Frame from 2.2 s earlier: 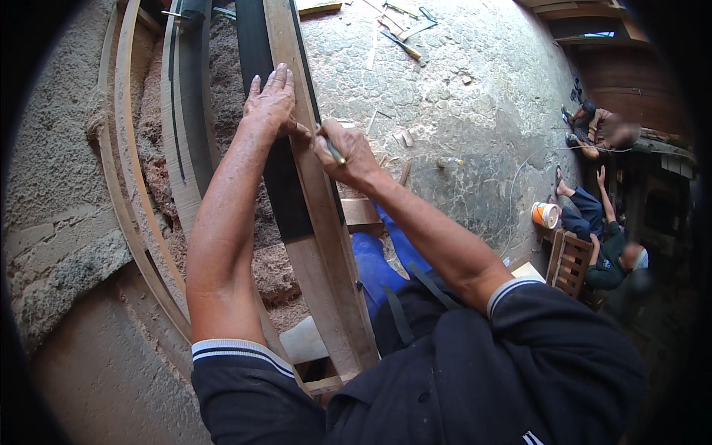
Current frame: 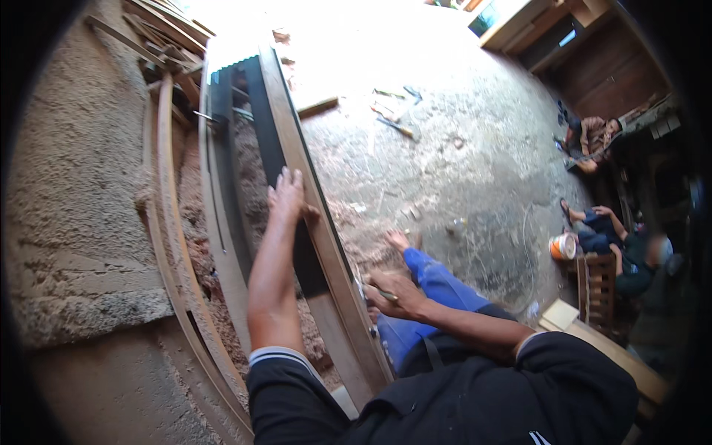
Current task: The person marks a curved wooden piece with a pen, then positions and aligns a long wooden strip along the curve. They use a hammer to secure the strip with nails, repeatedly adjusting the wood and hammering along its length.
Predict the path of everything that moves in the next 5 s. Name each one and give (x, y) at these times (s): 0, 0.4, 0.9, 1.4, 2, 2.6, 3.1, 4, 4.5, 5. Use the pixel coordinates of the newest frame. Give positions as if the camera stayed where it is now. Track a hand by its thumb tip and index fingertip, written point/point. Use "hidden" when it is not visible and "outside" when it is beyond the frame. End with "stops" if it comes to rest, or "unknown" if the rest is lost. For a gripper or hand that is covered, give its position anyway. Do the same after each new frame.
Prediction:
pen-shaped glass cutter: (384, 294) (403, 272) (392, 187) (412, 153) (366, 119) (305, 88) (290, 96) (317, 89) stops
long wooden strip: (298, 172) (288, 135) (265, 106) (256, 92) (254, 88) (270, 155) stops
dark glass sheet: (254, 161) (254, 161) (254, 161) (254, 161) (254, 161) (248, 151) (253, 138) (292, 152) (281, 166) (278, 161)
left hand: (316, 214)/(294, 170) (329, 207)/(296, 190) (293, 218)/(272, 199) (280, 213)/(261, 194) (269, 201)/(247, 200) (218, 150)/(208, 160) (221, 145)/(216, 157) (323, 204)/(328, 209) (326, 225)/(333, 222) (332, 224)/(336, 222)
right hand: (370, 288)/(377, 285) (396, 272)/(401, 266) (401, 194)/(392, 190) (414, 159)/(414, 154) (368, 121)/(371, 121) (296, 89)/(296, 95) (287, 101)/(296, 104) (290, 86)/(295, 91) stops

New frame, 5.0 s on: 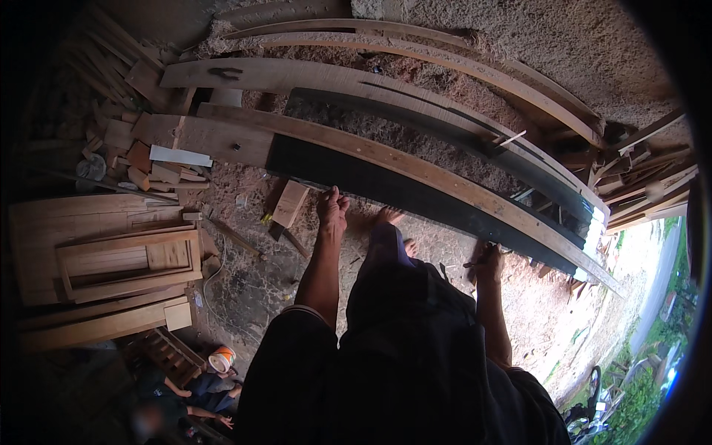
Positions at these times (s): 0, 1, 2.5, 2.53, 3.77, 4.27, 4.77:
pen-shaped glass cutter: (474, 263) (483, 263) (476, 265) (475, 267) (221, 195) (172, 144) (163, 136)
dark glass sheet: (431, 181) (471, 201) (449, 197) (448, 198) (363, 161) stops
left hand: (333, 185)/(334, 190) (318, 177)/(322, 180) (309, 179)/(317, 183) (308, 182)/(316, 185) (296, 283)/(301, 285) (345, 308)/(344, 314) (334, 305)/(343, 309)
right hand: (497, 242)/(492, 242) (499, 243)/(494, 245) (493, 251)/(488, 252) (493, 255)/(488, 255) (240, 198)/(244, 194) (192, 151)/(194, 150) (183, 130)/(176, 128)

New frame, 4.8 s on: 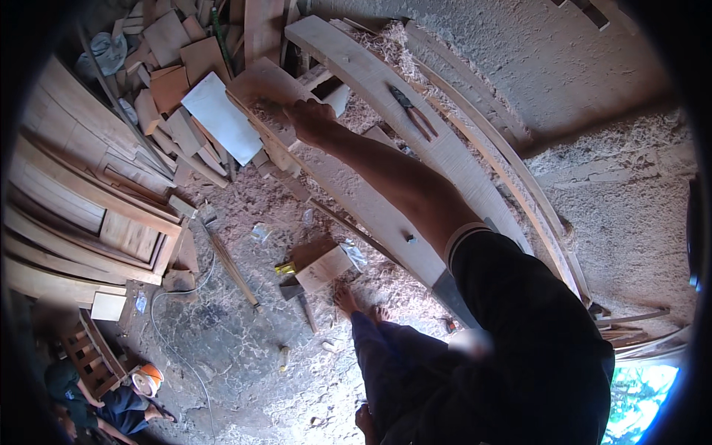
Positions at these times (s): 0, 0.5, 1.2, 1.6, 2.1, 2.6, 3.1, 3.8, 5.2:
metal pliers: (412, 111) (405, 102) (508, 175) (486, 342) (418, 341) (398, 318) (405, 309) (412, 308) (406, 303)
small shiny metal piece: (409, 238) (409, 238) (407, 240) (405, 251) (404, 309) (410, 298) (417, 292) stops
left hand: (365, 402)/(368, 406) (350, 396)/(354, 399) (402, 245)/(402, 232) (398, 253)/(396, 249) (397, 305)/(397, 302) (400, 293)/(401, 289) (409, 287)/(407, 284) (414, 285)/(411, 283) (408, 282)/(407, 281)
right hand: (297, 121)/(287, 108) (406, 124)/(402, 106) (482, 205)/(479, 194) (462, 361)/(461, 357) (403, 358)/(401, 352) (380, 340)/(387, 329) (380, 329)/(390, 321) (385, 323)/(396, 316) (378, 319)/(391, 309)

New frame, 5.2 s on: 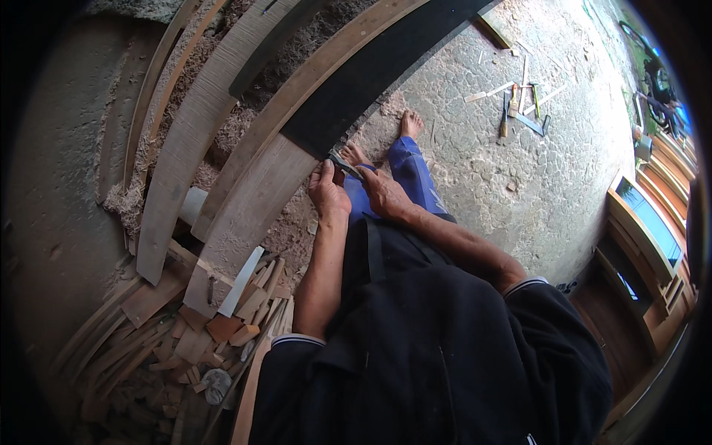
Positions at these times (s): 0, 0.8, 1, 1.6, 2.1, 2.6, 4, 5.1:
metal pliers: (347, 168) (349, 166) (347, 167) (345, 166) (350, 162) (350, 163) (359, 150) (360, 151)
small shiny metal piece: (330, 159) (332, 157) (330, 156) (329, 156) (333, 154) (333, 154) (344, 143) (342, 144)
left hand: (326, 159)/(326, 159) (328, 157)/(328, 154) (326, 158)/(326, 156) (325, 158)/(326, 153) (328, 157)/(329, 153) (331, 156)/(331, 153) (340, 147)/(341, 146) (338, 148)/(341, 143)
right hand: (368, 187)/(360, 168) (369, 184)/(355, 154) (369, 185)/(357, 163) (366, 188)/(361, 166) (368, 184)/(363, 164) (370, 184)/(361, 157) (380, 175)/(373, 147) (383, 175)/(374, 149)

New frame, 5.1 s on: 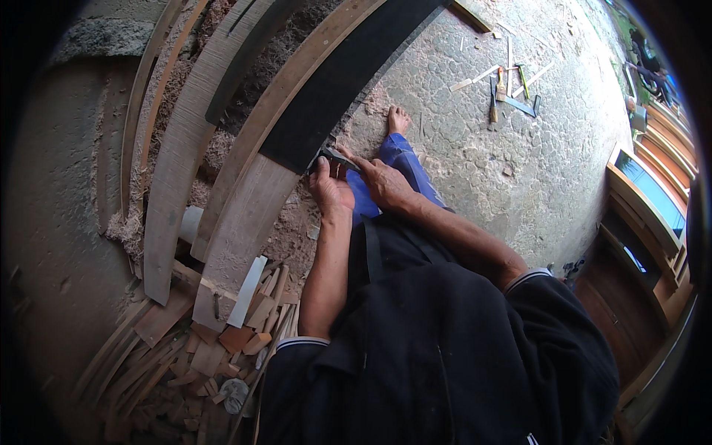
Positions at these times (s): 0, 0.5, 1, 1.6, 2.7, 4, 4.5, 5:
metal pliers: (342, 159) (349, 148) (352, 145) (352, 146) (360, 136) stops
small shiny metal piece: (324, 154) (332, 140) (334, 136) (334, 137) (339, 126) stops
left hand: (320, 158)/(323, 152) (330, 145)/(331, 142) (331, 138)/(333, 136) (327, 140)/(331, 138) (339, 129)/(343, 128) (337, 133)/(342, 134) stops
right hand: (367, 181)/(356, 155) (370, 169)/(364, 148) (376, 162)/(368, 145) (377, 163)/(366, 142) (384, 154)/(375, 134) stops

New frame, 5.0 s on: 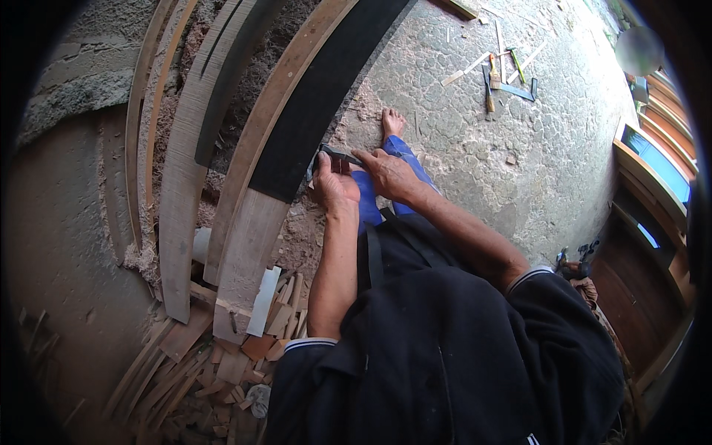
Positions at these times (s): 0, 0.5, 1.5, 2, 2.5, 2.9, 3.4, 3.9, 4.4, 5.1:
metal pliers: (343, 157) (342, 156) (339, 163) (338, 163) (339, 162) (344, 153) (351, 143) stops
small shiny metal piece: (323, 149) (322, 149) (320, 158) (319, 159) (320, 158) (325, 147) (332, 135) stops
left hand: (319, 152)/(323, 151) (319, 151)/(323, 150) (317, 159)/(319, 155) (317, 159)/(319, 157) (317, 159)/(320, 157) (322, 150)/(328, 144) (330, 138)/(332, 133) stops
right hand: (372, 172)/(358, 151) (370, 170)/(357, 150) (364, 179)/(352, 158) (362, 178)/(351, 157) (364, 179)/(352, 156) (369, 171)/(357, 149) (371, 158)/(363, 137) (379, 153)/(368, 132) (376, 156)/(366, 134) (373, 154)/(366, 134)

